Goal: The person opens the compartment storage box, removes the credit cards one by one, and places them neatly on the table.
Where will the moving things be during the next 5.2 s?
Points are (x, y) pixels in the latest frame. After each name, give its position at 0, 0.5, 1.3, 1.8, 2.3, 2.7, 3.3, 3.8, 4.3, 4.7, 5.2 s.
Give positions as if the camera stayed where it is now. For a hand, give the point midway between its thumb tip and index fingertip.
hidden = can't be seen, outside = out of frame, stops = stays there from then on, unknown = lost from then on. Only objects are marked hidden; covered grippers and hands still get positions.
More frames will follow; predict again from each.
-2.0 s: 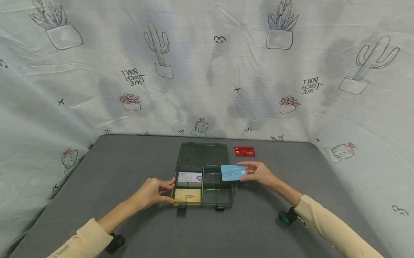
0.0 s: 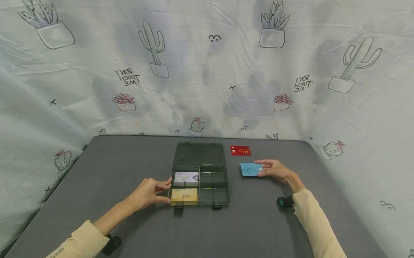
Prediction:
light blue VIP card: (252, 169) (249, 163) (245, 162) stops
right hand: (256, 170) (254, 164) (249, 163) stops

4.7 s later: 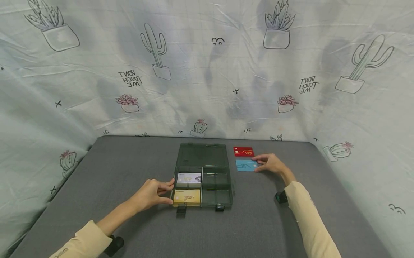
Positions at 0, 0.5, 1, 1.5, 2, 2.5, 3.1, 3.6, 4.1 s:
right hand: (253, 166) (253, 166) (256, 163) (259, 159) (246, 168) (220, 189) (197, 196) (194, 197) (192, 198)

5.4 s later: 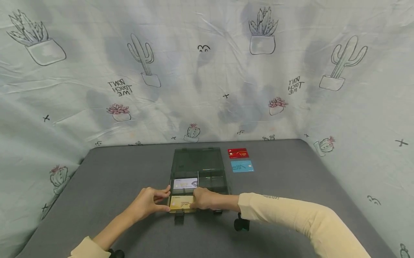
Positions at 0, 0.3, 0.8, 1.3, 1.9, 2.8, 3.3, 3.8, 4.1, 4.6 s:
yellow card: (183, 203) (181, 198) (182, 197) (182, 199) (183, 195) (197, 195) (204, 193) (213, 190) (221, 190) (232, 183)
left hand: (168, 203) (167, 199) (167, 199) (167, 200) (167, 200) (169, 196) stops
right hand: (190, 208) (188, 203) (188, 200) (188, 199) (190, 189) (199, 194) (206, 192) (216, 189) (224, 188) (235, 183)

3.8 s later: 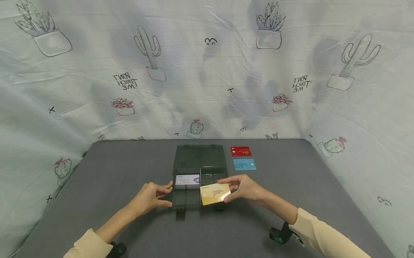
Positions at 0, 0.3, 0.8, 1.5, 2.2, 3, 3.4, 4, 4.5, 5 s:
yellow card: (215, 193) (223, 193) (236, 186) (248, 184) (255, 184) (256, 183) (254, 180) stops
right hand: (219, 194) (226, 193) (238, 187) (250, 186) (259, 186) (259, 184) (257, 182) stops

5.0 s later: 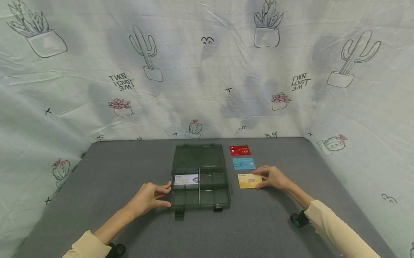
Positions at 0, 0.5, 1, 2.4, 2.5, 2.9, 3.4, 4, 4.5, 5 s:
right hand: (253, 182) (255, 181) (255, 181) (255, 171) (251, 171) (238, 169) (211, 172) (196, 176) (192, 179) (191, 182)

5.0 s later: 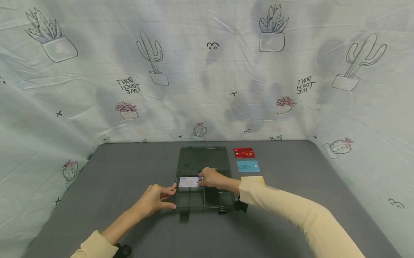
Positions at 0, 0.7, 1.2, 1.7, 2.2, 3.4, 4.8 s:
pale lavender card: (191, 181) (190, 182) (189, 182) (189, 181) (190, 180) (198, 180) (208, 178)
right hand: (196, 185) (196, 186) (197, 187) (196, 183) (194, 176) (201, 180) (212, 179)

